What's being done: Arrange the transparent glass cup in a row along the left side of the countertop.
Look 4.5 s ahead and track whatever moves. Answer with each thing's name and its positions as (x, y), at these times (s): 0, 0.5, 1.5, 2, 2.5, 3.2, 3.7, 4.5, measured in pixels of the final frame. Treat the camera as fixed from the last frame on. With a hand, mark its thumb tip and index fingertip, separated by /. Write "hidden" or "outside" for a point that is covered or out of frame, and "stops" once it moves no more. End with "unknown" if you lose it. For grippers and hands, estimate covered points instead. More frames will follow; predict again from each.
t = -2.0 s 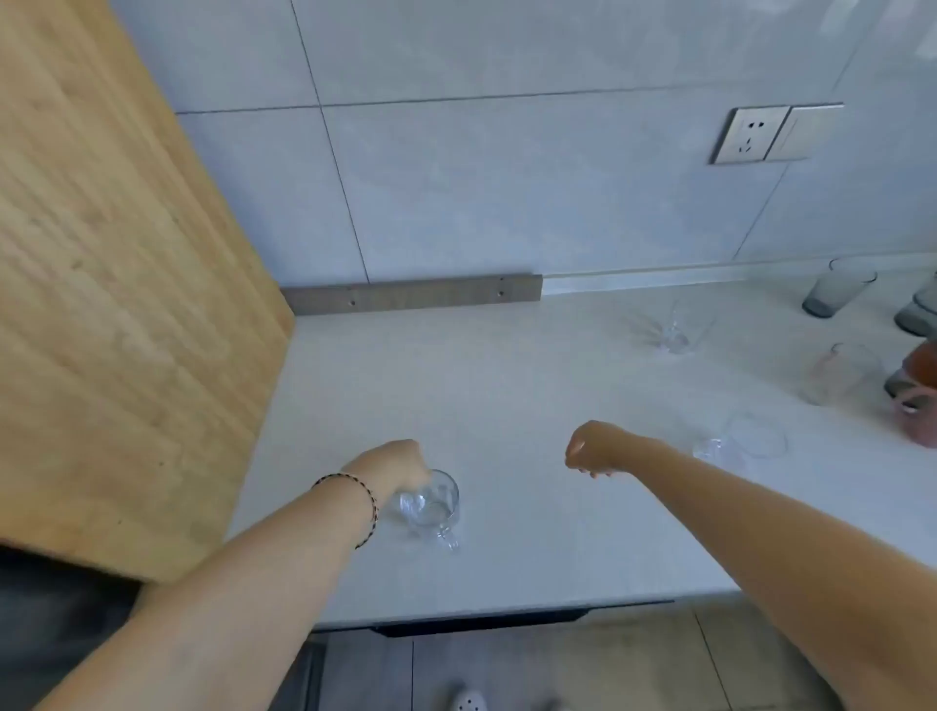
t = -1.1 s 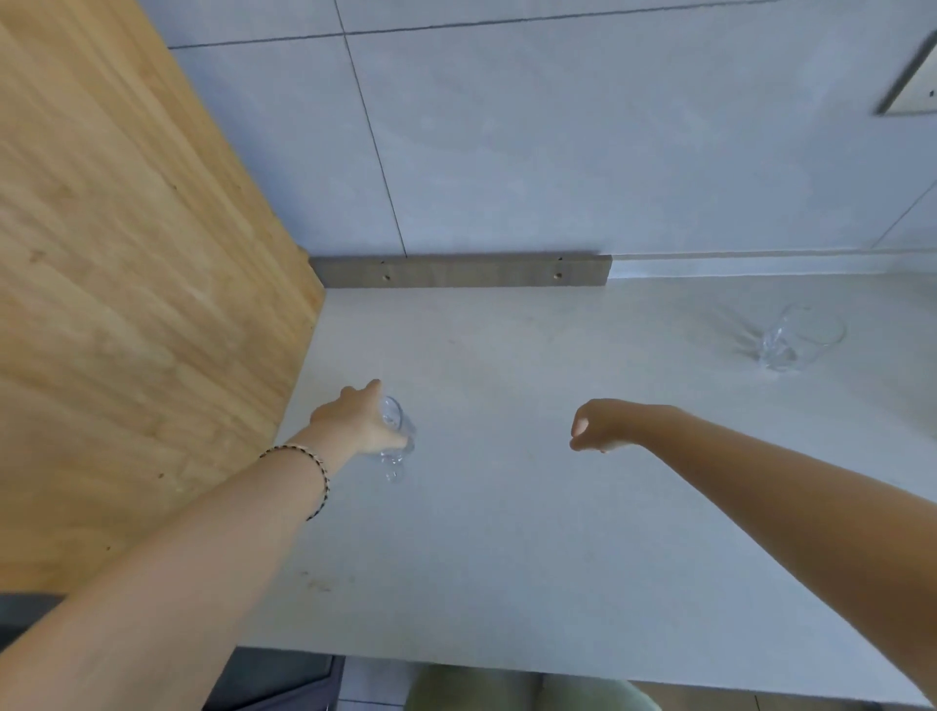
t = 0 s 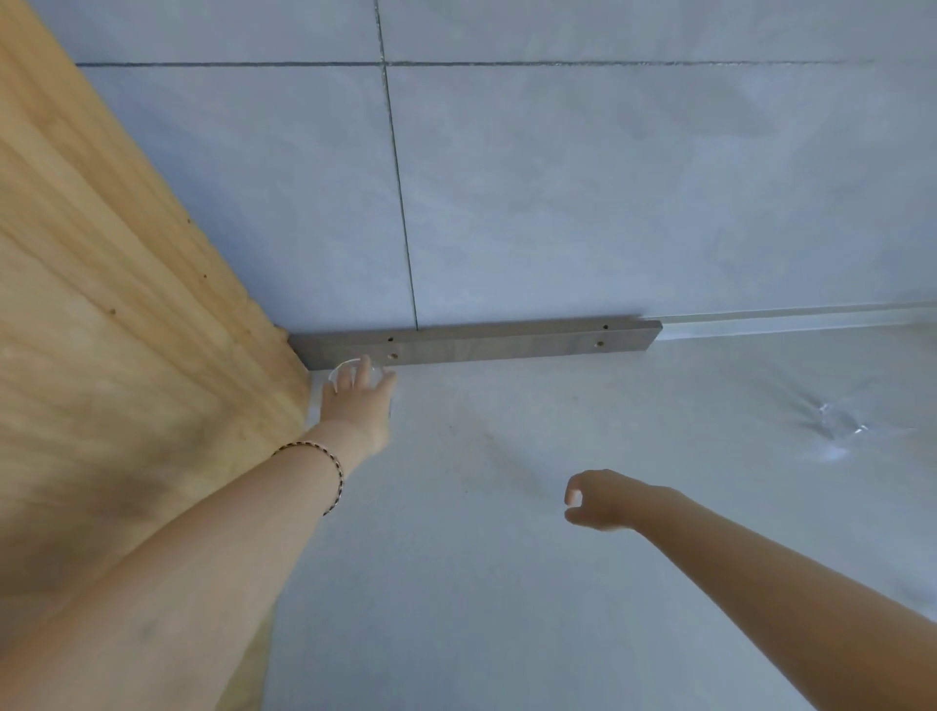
small clear glass cup: outside outside (837, 572) (485, 430) (447, 392) stops
clear glass mug: (849, 422) (849, 422) (849, 422) (849, 422) (849, 422) (849, 422) (849, 422) (776, 462)
left hand: (377, 425)/(389, 372) (636, 556)/(640, 561) (548, 577)/(541, 586) (385, 501)/(378, 511) (380, 489)/(373, 498) (636, 516)/(643, 520) (829, 525)/(848, 527) (648, 575)/(655, 585)
right hand: (569, 503)/(564, 492) (796, 599)/(774, 573) (870, 624)/(834, 534) (473, 442)/(503, 398) (432, 383)/(480, 371) (828, 514)/(871, 527) (926, 436)/(930, 402) (808, 495)/(783, 425)

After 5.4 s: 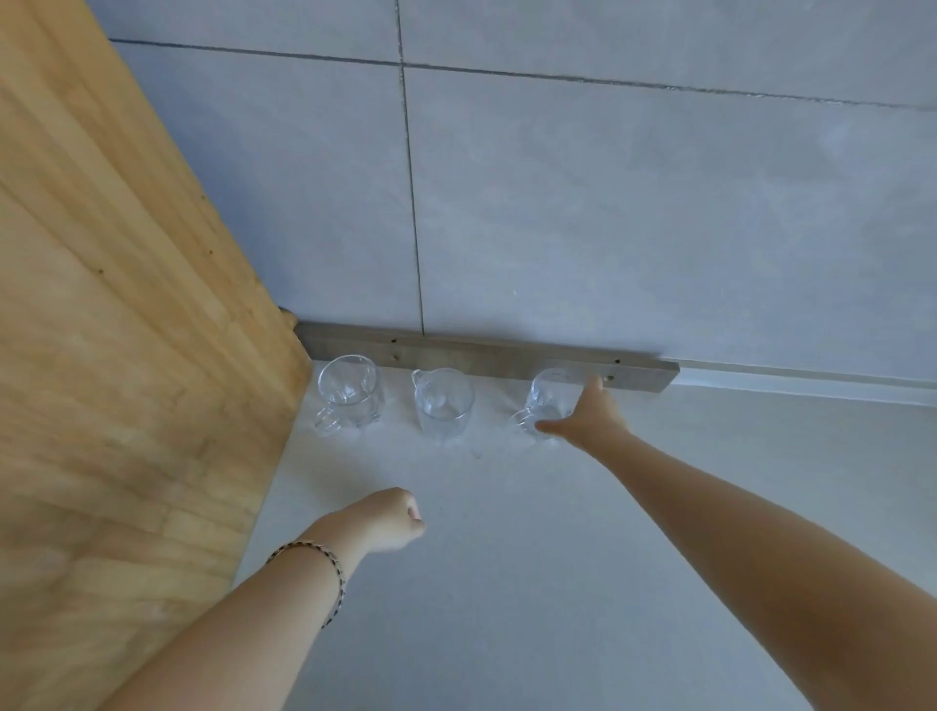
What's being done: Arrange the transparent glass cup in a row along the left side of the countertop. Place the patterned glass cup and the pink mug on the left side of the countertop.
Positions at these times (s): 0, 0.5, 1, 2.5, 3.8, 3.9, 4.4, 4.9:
glass with red pattern: outside outside outside (681, 424) (676, 410) stops
pink mug: outside outside outside hidden outside outside outside (845, 664)
left hand: (410, 523)/(404, 522) (592, 576)/(598, 586) outside (544, 551)/(552, 553) outside outside outside outside
right hand: (535, 426)/(582, 386) (790, 629)/(797, 638) outside (682, 435)/(690, 390) outside outside outside outside

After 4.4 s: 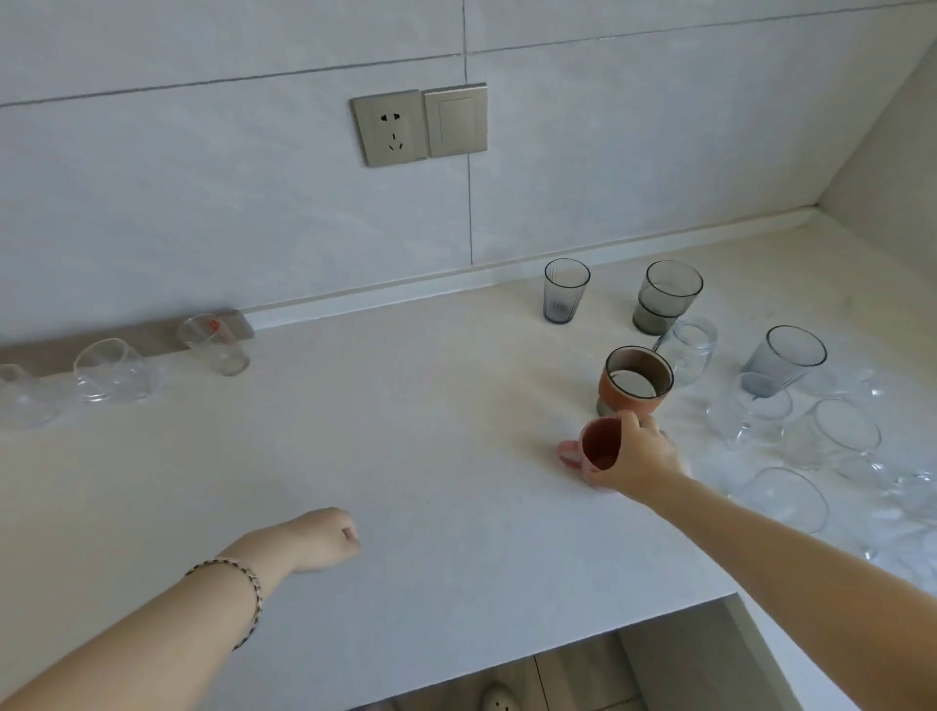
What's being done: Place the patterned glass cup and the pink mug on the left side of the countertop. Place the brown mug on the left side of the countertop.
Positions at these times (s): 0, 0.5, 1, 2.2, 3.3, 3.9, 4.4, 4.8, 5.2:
pink mug: (600, 449) (315, 488) (21, 505) outside stops
smoky glass mug with brown sleeve: (634, 383) (634, 383) (634, 383) (634, 383) (620, 387) (475, 415) (143, 508) (14, 477) (3, 451)
left hand: (352, 542)/(349, 550) (103, 602)/(85, 609) outside (66, 511)/(38, 513) (402, 466)/(403, 466) (282, 496)/(279, 497) outside outside outside
right hand: (574, 465)/(616, 419) (262, 522)/(305, 457) outside (193, 489)/(223, 475) (598, 392)/(631, 341) (454, 427)/(463, 367) (82, 541)/(104, 455) outside outside/(8, 420)

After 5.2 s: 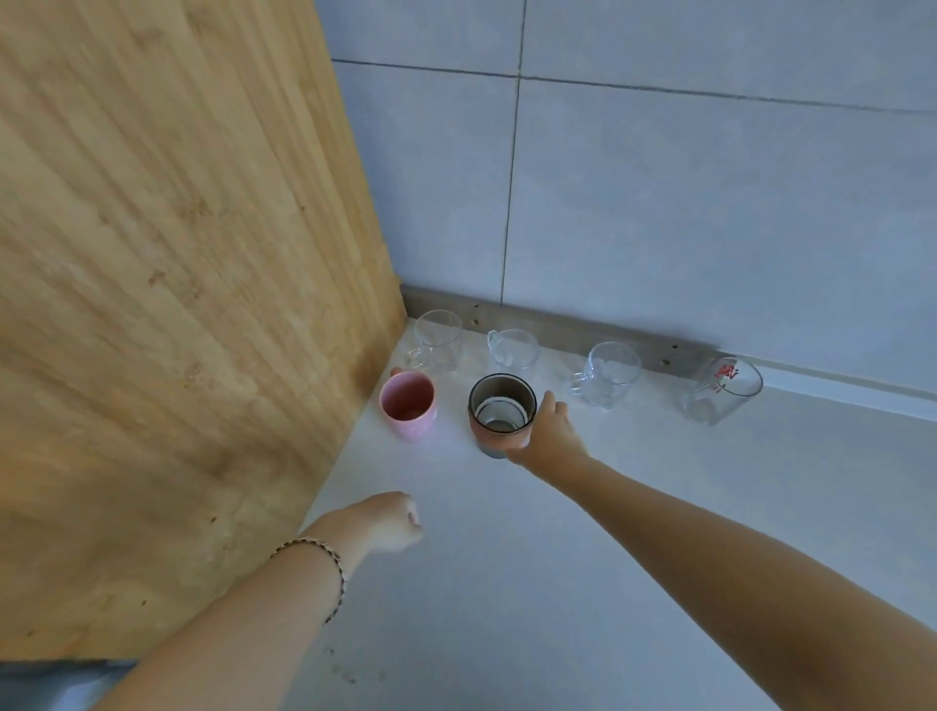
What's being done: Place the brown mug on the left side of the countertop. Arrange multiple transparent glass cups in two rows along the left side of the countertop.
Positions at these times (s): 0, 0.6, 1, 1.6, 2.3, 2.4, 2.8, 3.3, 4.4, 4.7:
clear glass cup with handle: outside outside outside outside outside outside (746, 552) (598, 431) stops
left hand: (410, 526)/(407, 526) (735, 555)/(750, 558) outside outside outside outside (590, 594)/(602, 602) (485, 543)/(486, 543) outside outside
right hand: (498, 444)/(545, 399) outside/(934, 623) outside outside outside outside (757, 591)/(743, 504) (591, 451)/(599, 397) outside outside

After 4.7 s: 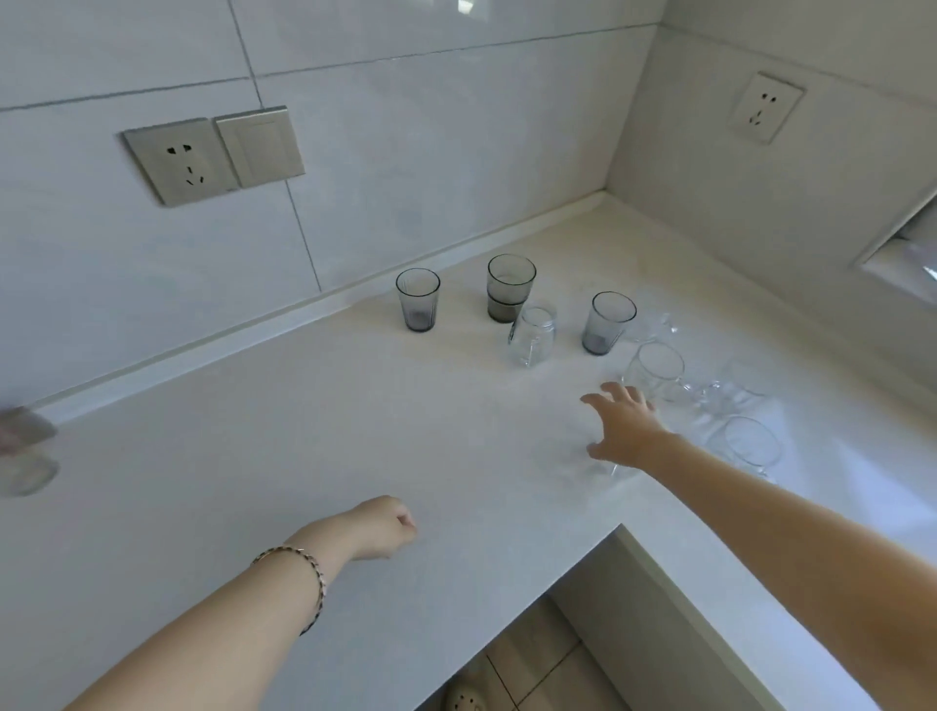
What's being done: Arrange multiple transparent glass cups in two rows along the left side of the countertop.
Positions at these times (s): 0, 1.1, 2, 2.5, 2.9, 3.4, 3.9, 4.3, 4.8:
clear glass cup with handle: (621, 453) (316, 499) outside outside stops
wide clear glass cup with handle: (742, 447) (742, 447) (742, 447) (742, 447) (742, 447) (721, 452) (678, 447) (432, 509) outside
left hand: (407, 528)/(409, 539) (123, 647)/(120, 661) outside (9, 654)/outside (358, 515)/(358, 521) (518, 493)/(519, 498) (446, 525)/(447, 532) (248, 669)/(247, 676) outside
right hand: (588, 447)/(581, 394) (317, 525)/(299, 464) outside (228, 549)/(253, 519) (523, 467)/(525, 454) (716, 458)/(732, 415) (688, 467)/(672, 417) (438, 539)/(402, 483) outside

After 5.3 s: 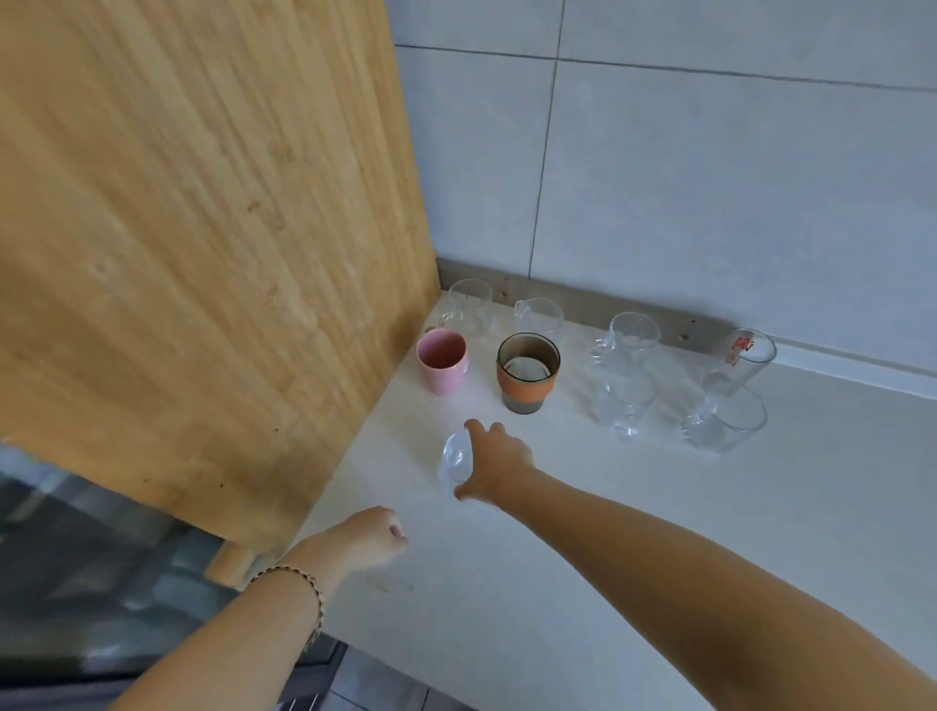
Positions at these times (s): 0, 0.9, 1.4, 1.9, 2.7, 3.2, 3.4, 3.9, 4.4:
wide clear glass cup with handle: (458, 460) (410, 428) stops
clear glass mug: outside outside outside outside outside outside (815, 564) (525, 451) (510, 444)
left hand: (395, 538)/(392, 536) (510, 529)/(514, 527) (926, 653)/outside outside outside (813, 607)/(833, 619) (631, 548)/(634, 551) (461, 531)/(460, 531) (490, 538)/(493, 535)
right hand: (453, 491)/(467, 427) (627, 569)/(632, 542) outside outside outside outside (818, 606)/(821, 516) (519, 484)/(538, 416) (583, 528)/(593, 472)

